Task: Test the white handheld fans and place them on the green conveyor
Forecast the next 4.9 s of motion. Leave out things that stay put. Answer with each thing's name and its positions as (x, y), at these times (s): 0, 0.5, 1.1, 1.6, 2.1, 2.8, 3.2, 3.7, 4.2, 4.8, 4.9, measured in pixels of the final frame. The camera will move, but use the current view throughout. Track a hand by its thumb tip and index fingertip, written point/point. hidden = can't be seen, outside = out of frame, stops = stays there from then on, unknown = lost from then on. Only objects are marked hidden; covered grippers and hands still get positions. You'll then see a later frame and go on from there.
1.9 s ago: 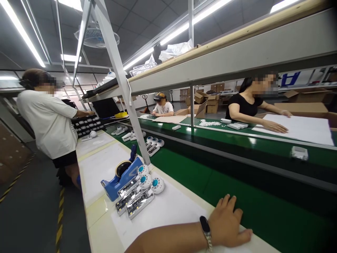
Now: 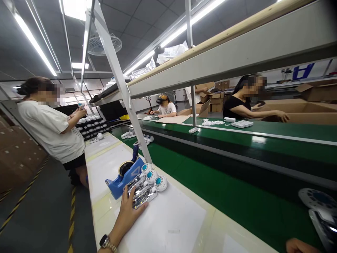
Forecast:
bunch of three white handheld fans: (146, 186) (157, 174) (169, 154) (166, 142) stops
white handheld fan: (322, 216) (322, 216) (322, 216) (322, 216) (297, 211) (266, 204) (264, 201) (268, 200) stops
white handheld fan: hidden hidden outside outside outside (287, 228) stops
left hand: (144, 201)/(136, 186) (157, 185)/(147, 173) (171, 160)/(163, 155) (212, 186)/(206, 173) unknown

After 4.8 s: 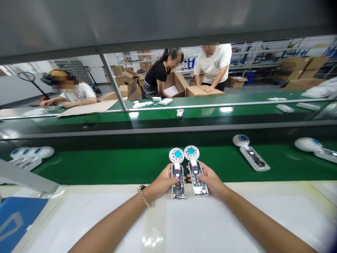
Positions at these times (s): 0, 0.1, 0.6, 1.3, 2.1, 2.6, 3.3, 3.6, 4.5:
white handheld fan: (177, 174) (178, 174) (178, 173) (178, 174) (173, 193) (149, 245) outside outside (10, 243)
white handheld fan: (196, 171) (196, 171) (196, 171) (196, 171) (204, 186) (188, 223) outside (25, 251) (34, 242)
white handheld fan: (251, 153) (251, 153) (251, 153) (251, 153) (251, 153) (251, 153) (251, 153) (251, 153) (163, 161)
white handheld fan: (318, 150) (318, 150) (318, 150) (318, 150) (318, 150) (318, 150) (318, 150) (318, 150) (238, 166)
left hand: (182, 180)/(180, 168) (182, 180)/(180, 168) (183, 182)/(181, 168) (184, 183)/(182, 167) (174, 163)/(183, 178) (173, 212)/(174, 196) outside/(51, 240) outside/(25, 241) (169, 156)/(160, 152)
right hand: (194, 176)/(191, 165) (195, 175)/(191, 165) (196, 178)/(192, 165) (196, 177)/(191, 164) (206, 160)/(194, 178) (190, 190)/(178, 200) (137, 207)/(138, 188) (184, 186)/(181, 177) (228, 166)/(229, 164)

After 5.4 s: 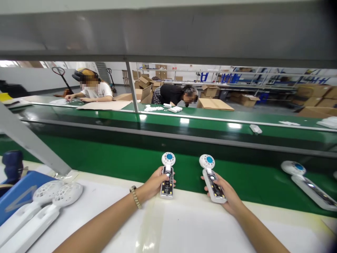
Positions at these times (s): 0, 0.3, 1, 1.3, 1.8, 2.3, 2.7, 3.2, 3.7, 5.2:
white handheld fan: (168, 175) (166, 174) (167, 174) (167, 175) (168, 174) (168, 176) (169, 176) (169, 176) (169, 177) (162, 193)
white handheld fan: (212, 179) (212, 178) (213, 178) (213, 178) (212, 178) (212, 178) (211, 178) (211, 179) (211, 180) (203, 193)
left hand: (170, 179)/(171, 171) (170, 180)/(171, 171) (173, 178)/(171, 171) (171, 182)/(171, 171) (170, 182)/(171, 171) (172, 185)/(171, 171) (172, 185)/(172, 171) (172, 185)/(171, 171) (172, 187)/(173, 169) (169, 170)/(173, 179)
right hand: (212, 180)/(208, 172) (215, 180)/(209, 172) (215, 180)/(211, 172) (215, 181)/(211, 171) (215, 181)/(210, 172) (215, 185)/(211, 171) (213, 185)/(210, 171) (212, 185)/(210, 169) (212, 186)/(209, 170) (206, 201)/(199, 182)

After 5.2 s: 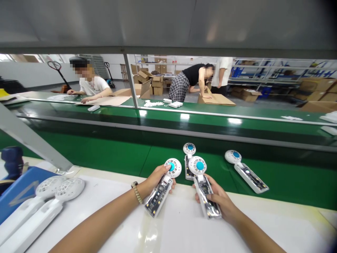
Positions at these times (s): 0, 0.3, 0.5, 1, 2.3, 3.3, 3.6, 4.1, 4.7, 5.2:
white handheld fan: (163, 187) (164, 195) (157, 212) (74, 219) (81, 200) stops
white handheld fan: (204, 187) (212, 210) (200, 216) (94, 220) (104, 206) stops
white handheld fan: (189, 160) (189, 160) (189, 160) (189, 160) (163, 148) (182, 166) (180, 167) (183, 166) stops
white handheld fan: (246, 171) (246, 171) (246, 171) (246, 171) (224, 164) (204, 165) (201, 166) (203, 167) stops
left hand: (170, 164)/(174, 173) (171, 171)/(177, 173) (170, 189)/(175, 185) (87, 195)/(81, 183) (164, 154)/(154, 143) (186, 161)/(189, 163) (188, 163)/(186, 165) (187, 170)/(185, 160) stops
right hand: (207, 194)/(200, 176) (219, 185)/(203, 202) (203, 186)/(192, 212) (110, 208)/(114, 191) (203, 164)/(207, 161) (207, 169)/(202, 160) (202, 170)/(201, 161) stops

